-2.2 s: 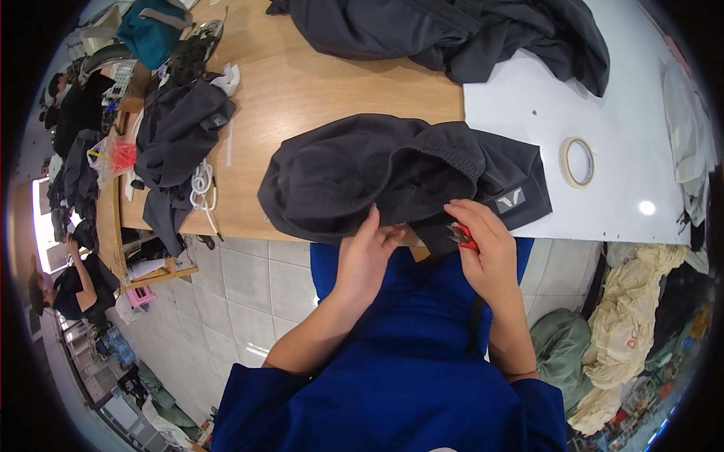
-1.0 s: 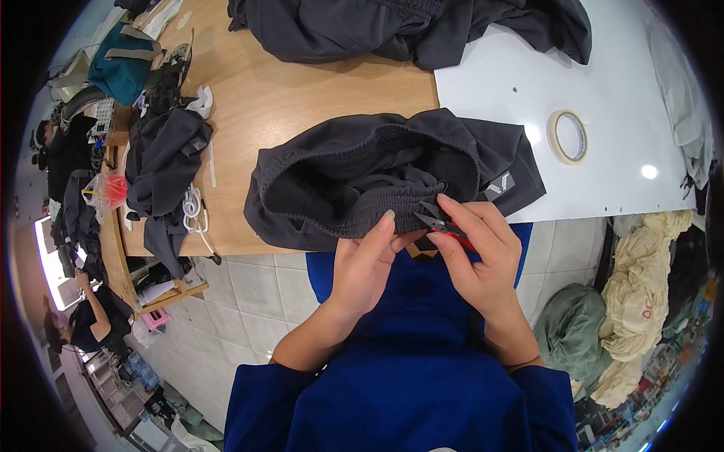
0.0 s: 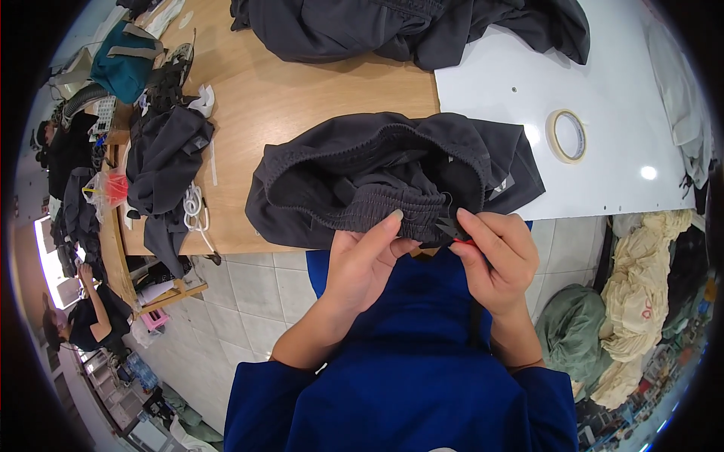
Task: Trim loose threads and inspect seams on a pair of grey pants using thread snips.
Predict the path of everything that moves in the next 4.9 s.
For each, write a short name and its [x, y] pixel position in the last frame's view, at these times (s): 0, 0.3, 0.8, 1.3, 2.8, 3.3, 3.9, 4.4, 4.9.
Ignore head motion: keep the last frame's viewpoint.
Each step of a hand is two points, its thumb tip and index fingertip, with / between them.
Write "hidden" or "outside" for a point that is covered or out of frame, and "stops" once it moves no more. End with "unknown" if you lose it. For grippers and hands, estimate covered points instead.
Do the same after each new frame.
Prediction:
left hand: [388, 216]/[403, 196] [389, 221]/[407, 195] [394, 211]/[402, 190] [398, 207]/[407, 196] [409, 206]/[416, 209] [409, 214]/[416, 205] [414, 210]/[419, 210] [367, 193]/[421, 198] [380, 205]/[423, 197]

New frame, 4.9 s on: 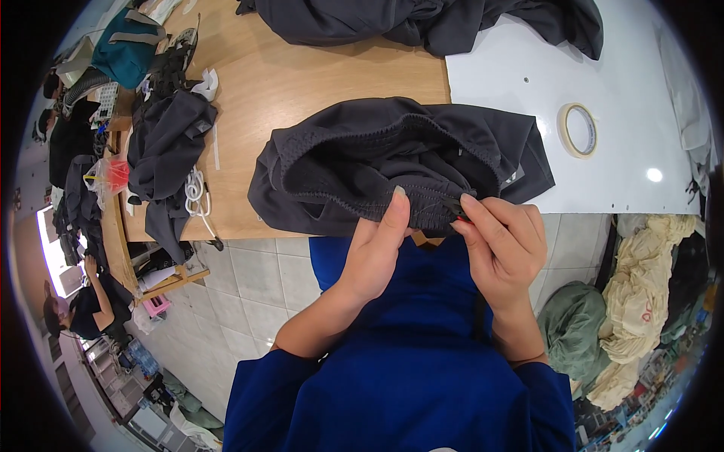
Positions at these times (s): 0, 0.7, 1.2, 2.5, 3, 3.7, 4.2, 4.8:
dark grey pants: [397, 166] [396, 167] [399, 167] [400, 167] [399, 171] [401, 177] [421, 186] [422, 185]
red thread snips: [464, 214] [508, 210] [482, 221] [465, 229] [482, 196] [543, 179] [542, 171] [546, 169]
left hand: [388, 191]/[432, 184] [412, 206]/[423, 184] [407, 202]/[424, 182] [405, 216]/[420, 189] [394, 249]/[405, 252] [329, 163]/[357, 154] [321, 157]/[371, 142] [324, 161]/[373, 143]
right hand: [459, 223]/[468, 200] [497, 218]/[505, 191] [470, 228]/[481, 197] [464, 235]/[466, 215] [456, 200]/[478, 171] [523, 165]/[513, 165] [531, 163]/[503, 152] [531, 162]/[505, 148]

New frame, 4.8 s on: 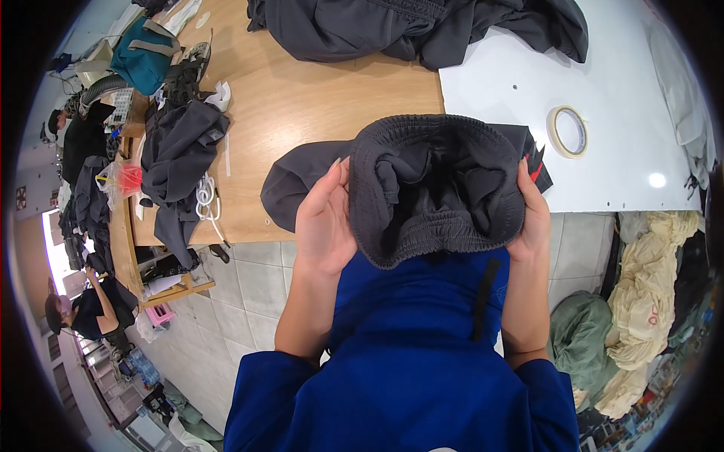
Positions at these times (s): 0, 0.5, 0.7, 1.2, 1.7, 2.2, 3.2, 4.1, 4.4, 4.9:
dark grey pants: [419, 186] [409, 178] [407, 177] [406, 176] [405, 175] [404, 176] [421, 188] stops
red thread snips: [536, 168] [481, 243] [472, 247] [484, 280] [475, 266] [514, 196] [536, 205] [553, 183] [540, 204] [544, 205]
right hand: [522, 162]/[497, 151] [455, 232]/[470, 205] [450, 230]/[459, 216] [453, 270]/[460, 257] [454, 250]/[452, 241] [494, 179]/[497, 171] [533, 179]/[514, 162] [552, 185]/[521, 161] [552, 194]/[523, 165] [557, 209]/[524, 175]

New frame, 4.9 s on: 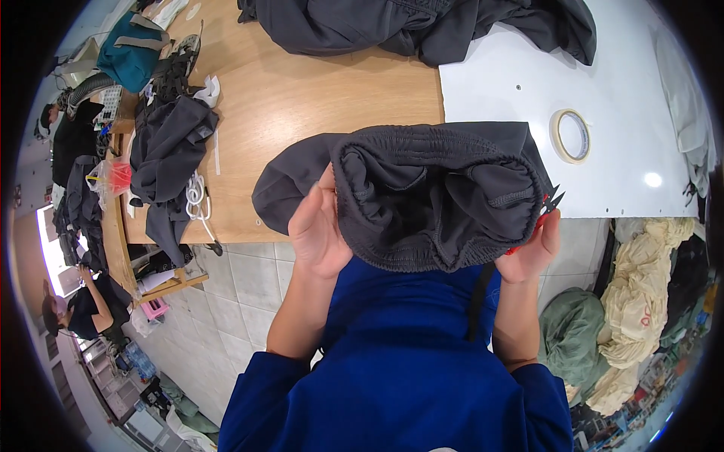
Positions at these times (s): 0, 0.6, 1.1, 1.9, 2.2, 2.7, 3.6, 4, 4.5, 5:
dark grey pants: [416, 192] [409, 176] [405, 176] [398, 179] [397, 179] [398, 180] [392, 196] stops
red thread snips: [543, 214] [562, 201] [566, 199] [561, 190] [559, 193] [566, 207] [464, 215] [467, 214] [466, 216] [461, 220]
left hand: [311, 188]/[347, 152] [354, 221]/[340, 176] [346, 215]/[352, 186] [355, 242]/[356, 225] [343, 227]/[344, 224] [361, 205]/[362, 185] [350, 238]/[357, 187] [351, 242]/[362, 192] [351, 244]/[359, 197] [354, 245]/[355, 205]
right hand: [556, 218]/[524, 181] [543, 183]/[556, 184] [543, 195]/[551, 169] [543, 201]/[548, 168] [541, 203]/[550, 166] [573, 200]/[578, 168] [457, 232]/[448, 203] [451, 232]/[440, 205] [454, 231]/[445, 207] [455, 231]/[447, 212]

